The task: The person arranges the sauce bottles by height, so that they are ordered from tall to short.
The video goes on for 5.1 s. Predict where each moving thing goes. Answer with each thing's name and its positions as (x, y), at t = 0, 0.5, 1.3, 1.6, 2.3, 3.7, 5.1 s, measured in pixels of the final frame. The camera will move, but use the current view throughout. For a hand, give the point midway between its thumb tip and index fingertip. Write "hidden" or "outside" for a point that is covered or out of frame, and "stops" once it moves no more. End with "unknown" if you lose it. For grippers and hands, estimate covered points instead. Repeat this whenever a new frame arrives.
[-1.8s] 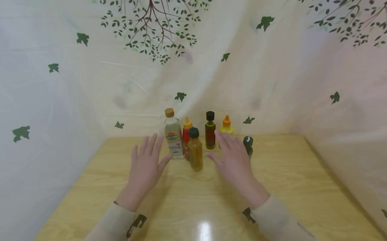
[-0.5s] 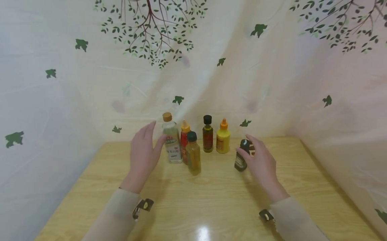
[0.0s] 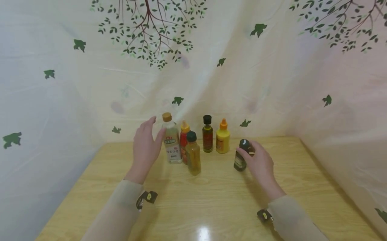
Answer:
tall clear bottle with tan cap: (172, 139) (172, 139) (173, 139) (172, 140) (148, 141) (127, 140) (124, 141)
short dark bottle with black cap: (241, 155) (232, 154) (234, 155) (234, 155) (235, 156) (232, 155) (232, 155)
left hand: (160, 122) (166, 116) (170, 117) (168, 118) (141, 117) (117, 116) (130, 108)
right hand: (241, 146) (232, 145) stops

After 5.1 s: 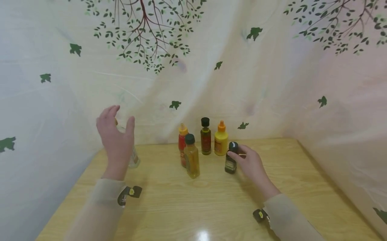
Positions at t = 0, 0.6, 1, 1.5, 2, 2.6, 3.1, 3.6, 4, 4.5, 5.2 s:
red sauce squeeze bottle with orange nozzle: (182, 145) (182, 145) (182, 145) (182, 145) (183, 148) (183, 148) (176, 145) (165, 143) (156, 143) (150, 148) (146, 153)
left hand: (127, 112) (156, 120) (173, 123) (182, 128) (185, 130) (184, 130) (175, 127) (162, 126) (152, 127) (144, 131) (140, 135)

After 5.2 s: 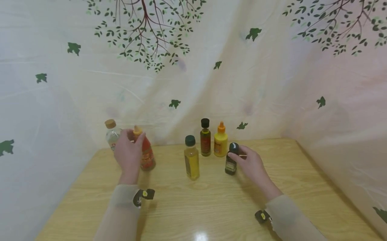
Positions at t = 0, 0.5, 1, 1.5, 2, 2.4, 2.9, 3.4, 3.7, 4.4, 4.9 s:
red sauce squeeze bottle with orange nozzle: (146, 149) (145, 147) (145, 146) (145, 148) (145, 148) (145, 148) (139, 140) stops
left hand: (140, 133) (140, 132) (140, 132) (140, 133) (139, 132) (139, 130) (138, 122) (159, 121) (178, 127) (191, 137) (193, 141)

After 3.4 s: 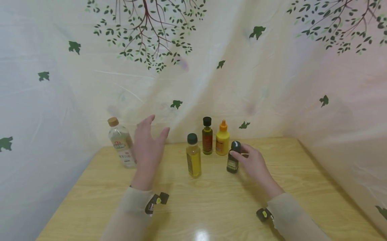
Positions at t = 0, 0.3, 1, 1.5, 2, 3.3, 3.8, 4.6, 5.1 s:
golden oil bottle with dark green cap: (193, 156) (193, 156) (193, 156) (195, 158) (194, 159) (171, 148) (166, 149) stops
left hand: (162, 121) (181, 127) (194, 138) (197, 141) (196, 142) (169, 129) (164, 131) (161, 132) (161, 132)

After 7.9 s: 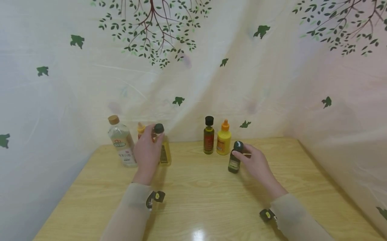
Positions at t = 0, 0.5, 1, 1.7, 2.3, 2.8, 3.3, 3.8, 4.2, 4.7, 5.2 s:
golden oil bottle with dark green cap: (164, 146) (153, 140) (150, 139) (169, 141) stops
left hand: (160, 129) (161, 126) (161, 125) (158, 125) (182, 117) (203, 116) (209, 116) (212, 118) (212, 120) (210, 120) (203, 120)

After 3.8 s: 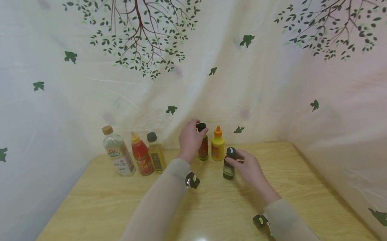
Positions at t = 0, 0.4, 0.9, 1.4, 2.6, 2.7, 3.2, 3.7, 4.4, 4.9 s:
dark oil bottle with red label and black cap: (203, 143) (203, 144) (202, 144) (196, 145) (181, 152) (180, 153) (177, 154) (175, 154) stops
left hand: (204, 125) (204, 127) (202, 126) (195, 126) (178, 134) (177, 133) (175, 134) (173, 135) stops

